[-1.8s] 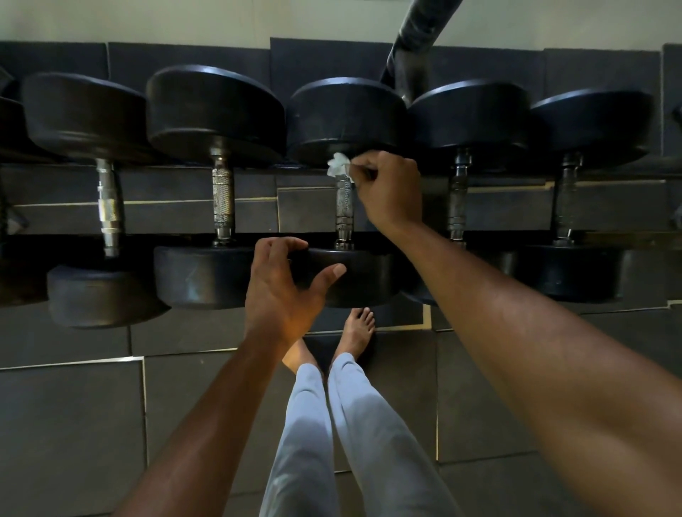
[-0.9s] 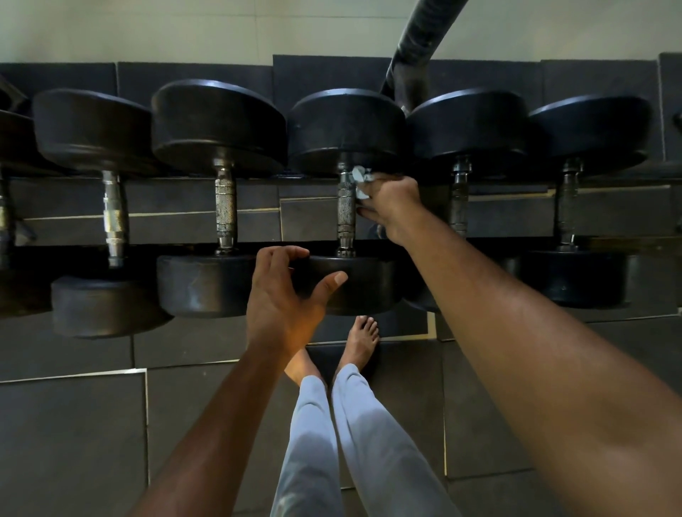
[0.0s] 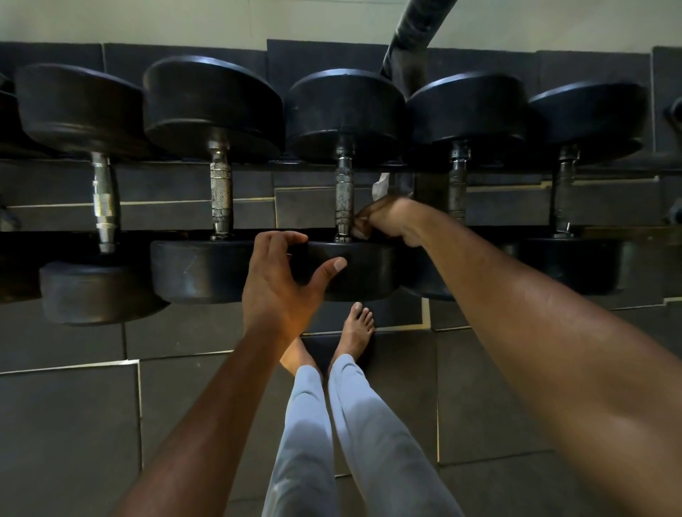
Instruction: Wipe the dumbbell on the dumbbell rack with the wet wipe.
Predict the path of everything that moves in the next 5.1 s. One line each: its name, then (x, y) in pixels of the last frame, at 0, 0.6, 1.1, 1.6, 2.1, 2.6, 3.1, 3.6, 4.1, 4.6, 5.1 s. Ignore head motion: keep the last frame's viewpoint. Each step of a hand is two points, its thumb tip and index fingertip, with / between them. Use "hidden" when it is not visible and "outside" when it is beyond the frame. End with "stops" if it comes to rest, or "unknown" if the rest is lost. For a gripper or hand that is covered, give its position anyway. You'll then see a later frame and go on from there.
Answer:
crumpled white wet wipe: (360, 225) (327, 161) (316, 174) (323, 216) (327, 231) (445, 198) (467, 216) (447, 221) (457, 226) (473, 226) (466, 224)
left hand: (341, 261)/(304, 236) (340, 259)/(303, 236) (341, 262)/(303, 237) (338, 263)/(300, 236) (337, 269)/(301, 238) (398, 249)/(375, 236) (475, 245)/(444, 229) (485, 260)/(438, 240) stops
right hand: (359, 228)/(356, 227) (331, 164)/(330, 155) (330, 157)/(321, 157) (323, 212)/(322, 197) (330, 227)/(321, 227) (453, 204)/(441, 178) (467, 221)/(460, 211) (455, 223)/(455, 223) (462, 228)/(463, 223) (476, 225)/(471, 225) (465, 234)/(463, 227)

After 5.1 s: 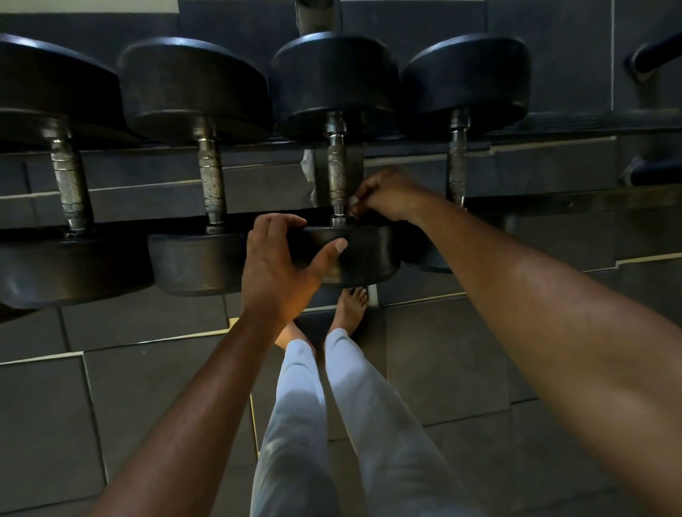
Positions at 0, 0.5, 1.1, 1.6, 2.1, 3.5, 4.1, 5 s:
crumpled white wet wipe: (354, 204) (344, 195) (336, 157) (341, 139) (352, 144) (313, 145) (315, 183) (409, 177)
left hand: (340, 245)/(303, 223) (339, 245)/(302, 222) (340, 245)/(302, 222) (340, 245)/(303, 223) (340, 246)/(302, 225) (339, 246)/(301, 225) (334, 250)/(300, 224) (350, 268)/(322, 230)
right hand: (352, 214)/(352, 206) (342, 208)/(346, 196) (336, 160)/(336, 157) (338, 138)/(343, 148) (344, 144)/(346, 139) (316, 144)/(322, 153) (318, 175)/(320, 178) (411, 183)/(404, 166)

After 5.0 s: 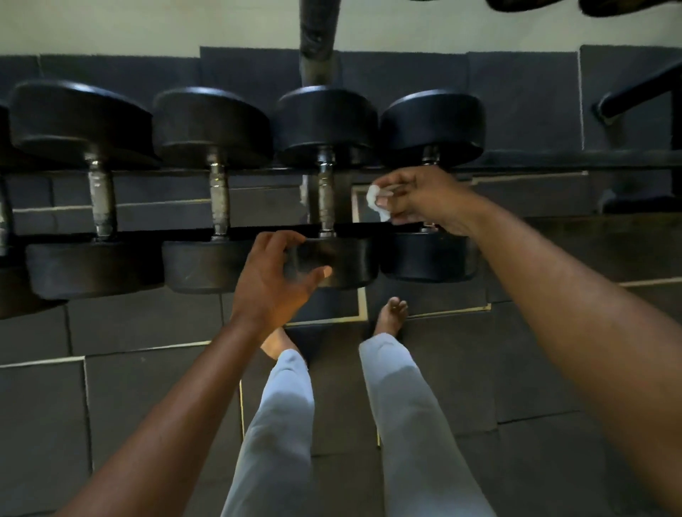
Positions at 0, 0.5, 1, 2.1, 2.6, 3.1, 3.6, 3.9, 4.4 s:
crumpled white wet wipe: (377, 200) (452, 205) (428, 215) (435, 215) (438, 216) (433, 216) (434, 171) (430, 167) (437, 174)
left hand: (326, 272)/(304, 241) (453, 255)/(421, 221) (443, 257)/(416, 229) stops
right hand: (378, 205)/(374, 191) (451, 206)/(449, 200) (435, 213)/(426, 208) (432, 219)/(430, 216) (434, 219)/(435, 215) (429, 223)/(428, 216) (431, 176)/(430, 174) (428, 169)/(428, 167) (430, 172)/(434, 169)

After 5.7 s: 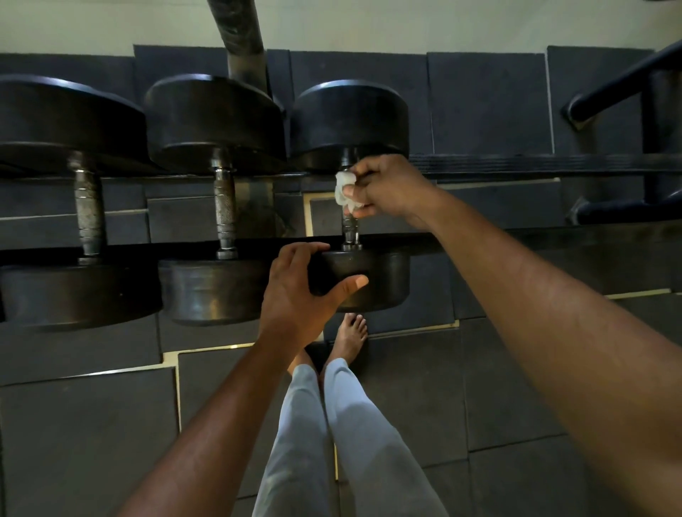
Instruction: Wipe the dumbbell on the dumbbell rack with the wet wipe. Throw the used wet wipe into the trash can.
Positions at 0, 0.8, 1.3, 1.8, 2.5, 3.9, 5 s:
crumpled white wet wipe: (346, 190) (329, 189) (336, 206) (337, 225) (341, 239) hidden hidden
left hand: (361, 280)/(326, 245) (360, 281)/(324, 244) (355, 285)/(322, 244) (348, 292)/(307, 243) (345, 316)/(301, 274) unknown
right hand: (348, 194)/(345, 184) (337, 181)/(336, 185) (346, 201)/(336, 200) (340, 223)/(336, 224) (340, 242)/(341, 244) unknown

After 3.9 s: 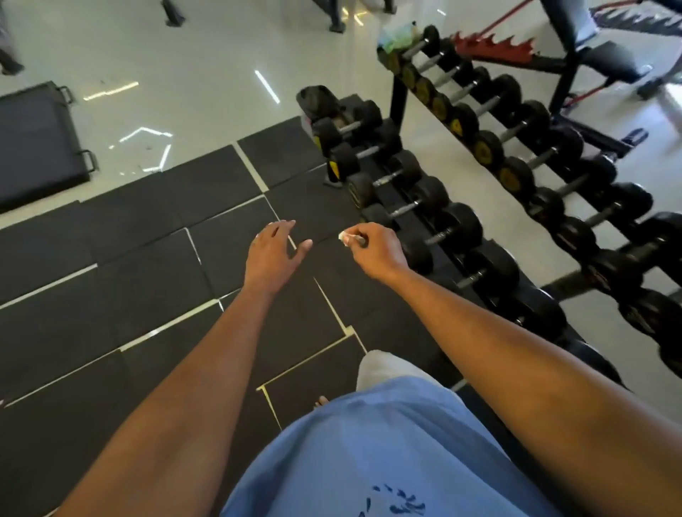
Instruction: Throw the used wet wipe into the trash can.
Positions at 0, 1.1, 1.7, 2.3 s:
crumpled white wet wipe: (346, 238) (244, 37) (283, 18) (313, 72)
left hand: (308, 241)/(290, 226) (214, 37)/(209, 33) (262, 8)/(263, 5) (304, 63)/(307, 62)
right hand: (347, 240)/(345, 237) (243, 33)/(244, 39) (283, 14)/(284, 21) (314, 70)/(314, 73)

